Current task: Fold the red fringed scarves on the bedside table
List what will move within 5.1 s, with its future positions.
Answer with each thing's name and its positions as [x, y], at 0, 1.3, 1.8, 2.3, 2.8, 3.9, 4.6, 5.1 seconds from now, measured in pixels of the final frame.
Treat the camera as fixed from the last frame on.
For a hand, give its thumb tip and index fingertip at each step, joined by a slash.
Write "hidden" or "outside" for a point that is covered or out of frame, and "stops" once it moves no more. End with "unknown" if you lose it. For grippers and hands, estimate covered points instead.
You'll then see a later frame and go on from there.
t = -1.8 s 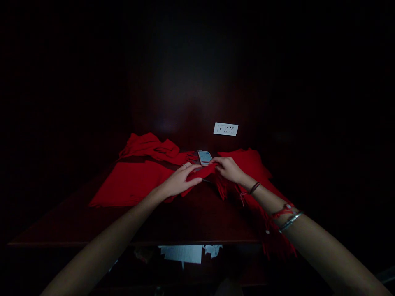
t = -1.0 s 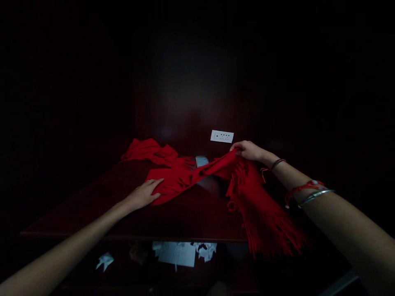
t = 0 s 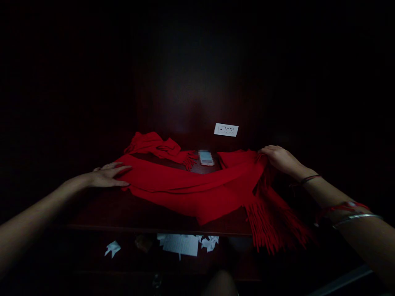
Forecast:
red fringed scarf: [188, 187] [189, 188] [182, 186] [175, 181] [181, 180] [179, 184] [180, 169] [178, 174]
right hand: [269, 155]/[257, 155] [306, 147]/[299, 149] [294, 148]/[286, 147] [300, 142]/[287, 138] [301, 144]/[288, 139] [313, 133]/[302, 129] [284, 155]/[276, 154] [290, 163]/[281, 158]

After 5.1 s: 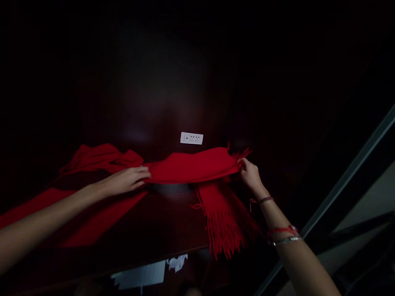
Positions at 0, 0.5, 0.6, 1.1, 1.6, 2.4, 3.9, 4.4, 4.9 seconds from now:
red fringed scarf: [133, 194] [135, 214] [140, 209] [145, 209] [143, 210] [147, 198] [124, 175] [135, 179] [144, 192]
left hand: [146, 180]/[151, 180] [162, 214]/[163, 216] [176, 197]/[175, 199] [181, 193]/[179, 192] [177, 190]/[174, 189] [171, 172]/[168, 170] [133, 144]/[130, 145] unknown
right hand: [242, 168]/[235, 164] [247, 202]/[239, 203] [241, 194]/[233, 193] [222, 185]/[221, 186] [226, 188]/[224, 188] [237, 165]/[233, 166] [223, 173]/[220, 172] [258, 151]/[254, 152] unknown

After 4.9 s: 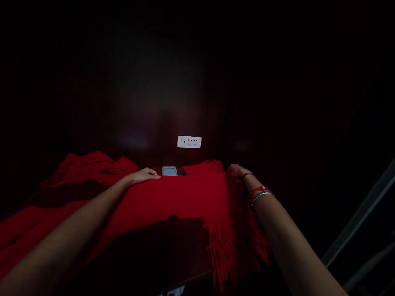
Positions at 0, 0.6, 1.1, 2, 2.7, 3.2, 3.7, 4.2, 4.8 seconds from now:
red fringed scarf: [136, 206] [136, 210] [122, 215] stops
left hand: [161, 177]/[155, 181] [159, 187]/[156, 184] [185, 213]/[185, 209] [172, 208]/[174, 209] [167, 218]/[169, 220] [188, 217]/[191, 206] [190, 217]/[192, 209] [185, 215]/[187, 215] [188, 222]/[189, 214]

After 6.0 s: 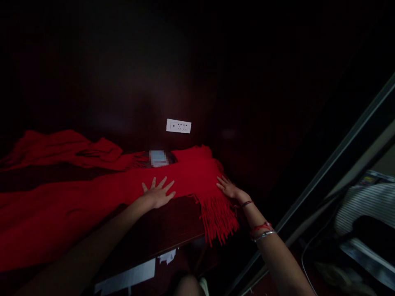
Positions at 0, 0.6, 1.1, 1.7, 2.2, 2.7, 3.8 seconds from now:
red fringed scarf: [111, 191] [112, 191] [113, 191] [113, 191] [114, 191] [122, 190] [113, 191]
right hand: [217, 184]/[216, 177] [226, 183]/[224, 184] [227, 186]/[226, 187] [218, 178]/[217, 171] unknown

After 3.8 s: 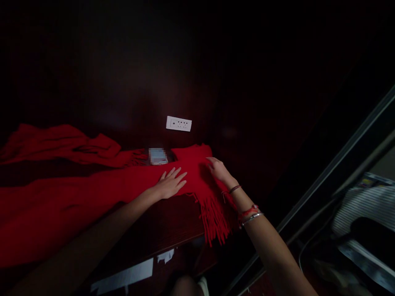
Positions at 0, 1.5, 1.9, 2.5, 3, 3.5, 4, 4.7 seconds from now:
red fringed scarf: [111, 187] [92, 195] [99, 193] [100, 194] [99, 192] stops
left hand: [185, 182]/[186, 173] [145, 194]/[159, 190] [163, 192]/[166, 188] [160, 188]/[158, 190] [168, 194]/[169, 186] [163, 193]/[157, 180] unknown
right hand: [208, 166]/[204, 159] [177, 193]/[173, 187] [179, 187]/[175, 185] [180, 187]/[177, 187] [180, 192]/[174, 192] [177, 198]/[171, 186] [200, 186]/[199, 179] [195, 170]/[194, 163]

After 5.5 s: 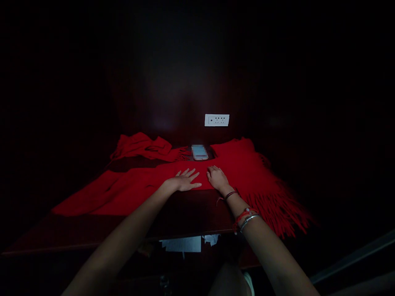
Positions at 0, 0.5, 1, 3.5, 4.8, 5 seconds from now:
left hand: [201, 185]/[197, 173] [176, 185]/[186, 181] unknown
right hand: [208, 172]/[208, 168] [200, 174]/[198, 171] [194, 187]/[188, 184] [193, 185]/[197, 189] [191, 194]/[188, 188] [189, 188]/[187, 187]

